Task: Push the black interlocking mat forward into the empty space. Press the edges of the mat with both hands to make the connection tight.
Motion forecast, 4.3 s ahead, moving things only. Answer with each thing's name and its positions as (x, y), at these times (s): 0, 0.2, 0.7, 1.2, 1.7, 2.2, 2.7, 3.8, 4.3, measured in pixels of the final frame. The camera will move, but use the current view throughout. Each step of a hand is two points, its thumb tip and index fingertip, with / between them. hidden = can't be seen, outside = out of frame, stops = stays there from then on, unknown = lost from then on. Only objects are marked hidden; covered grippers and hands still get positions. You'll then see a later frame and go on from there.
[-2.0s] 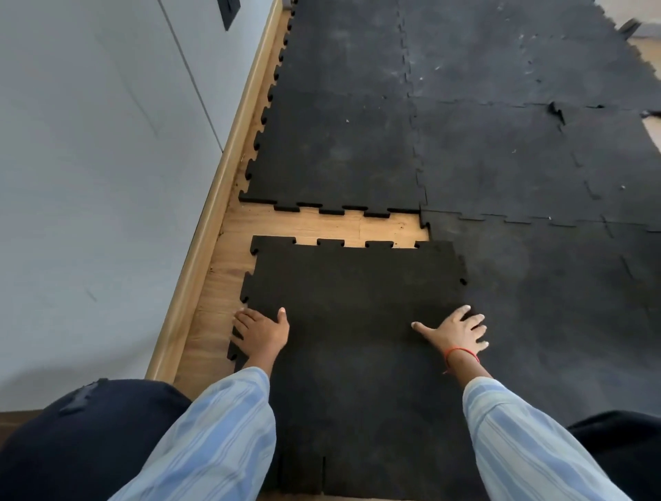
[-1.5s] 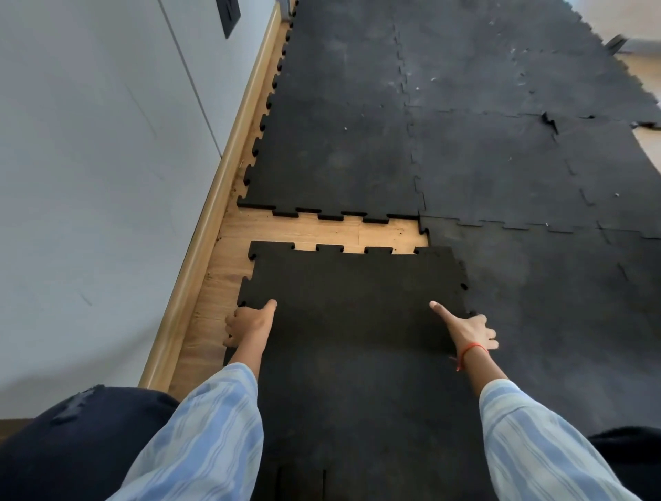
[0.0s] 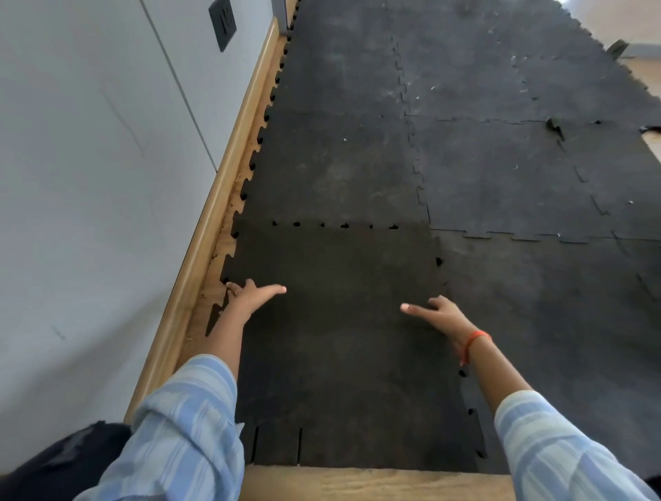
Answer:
black interlocking rubber mat: (343, 329) (338, 329) (331, 327) (333, 325) (342, 323) (333, 306) stops
left hand: (286, 288)/(246, 278) (304, 323)/(267, 287) (314, 350)/(282, 294) (330, 319)/(291, 281) (324, 328)/(291, 284) (337, 282)/(314, 229) (335, 270)/(318, 215) (332, 269)/(309, 218) (334, 268)/(309, 217)
right hand: (398, 305)/(422, 301) (387, 345)/(418, 305) (373, 380)/(390, 312) (362, 324)/(382, 301) (372, 293)/(396, 255) (357, 268)/(402, 241) (383, 253)/(427, 223) (344, 249)/(350, 218) (347, 253)/(349, 219)

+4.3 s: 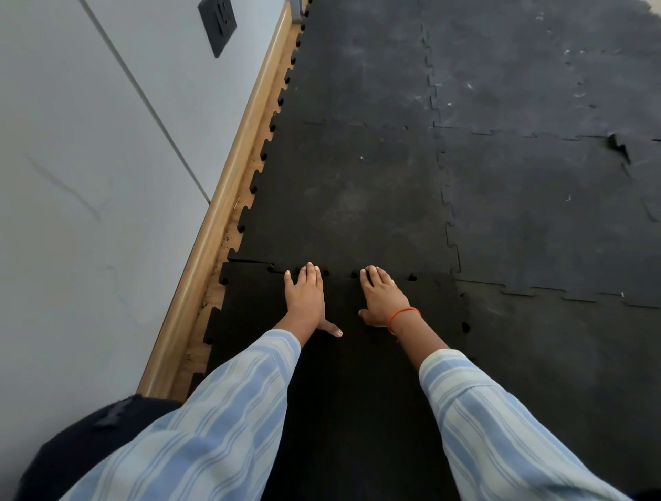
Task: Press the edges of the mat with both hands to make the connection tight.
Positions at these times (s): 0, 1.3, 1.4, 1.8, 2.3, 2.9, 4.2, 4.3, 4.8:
left hand: (342, 330)/(314, 262) (368, 317)/(362, 280) (366, 317)/(360, 279) (366, 318)/(375, 271) (366, 318)/(377, 268) (365, 321)/(383, 270) (388, 339)/(387, 276) (387, 339)/(388, 276) (368, 312)/(329, 266)
right hand: (358, 309)/(363, 265) (389, 308)/(436, 281) (389, 309)/(435, 279) (395, 323)/(431, 270) (394, 322)/(424, 265) (394, 319)/(425, 266) (402, 331)/(431, 271) (401, 330)/(430, 274) (399, 329)/(429, 276)

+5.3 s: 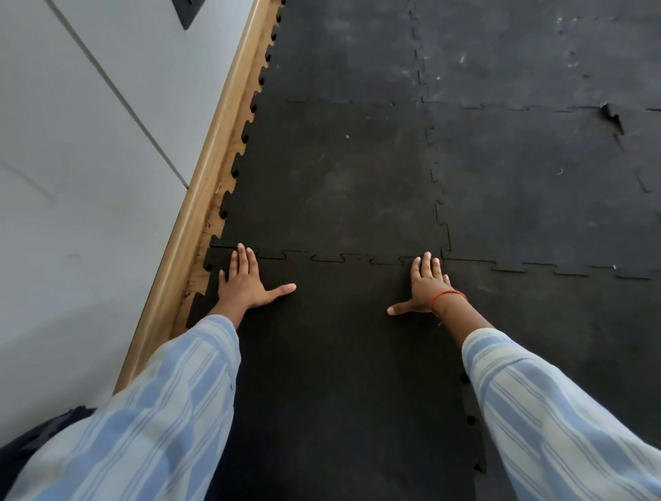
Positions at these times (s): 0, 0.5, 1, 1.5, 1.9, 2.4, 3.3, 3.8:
black interlocking rubber mat: (325, 367) (311, 369) stops
left hand: (296, 286)/(247, 249) (376, 310)/(346, 262) (401, 338)/(377, 288) (407, 367)/(388, 314) (408, 366)/(387, 313) (420, 366)/(391, 312) (423, 363)/(399, 312) (407, 351)/(401, 313)
right hand: (386, 312)/(418, 257) (393, 308)/(448, 284) (420, 344)/(469, 330) (435, 384)/(482, 372) (432, 394)/(481, 379) (444, 421)/(482, 403) (455, 416)/(469, 394) (434, 323)/(447, 299)

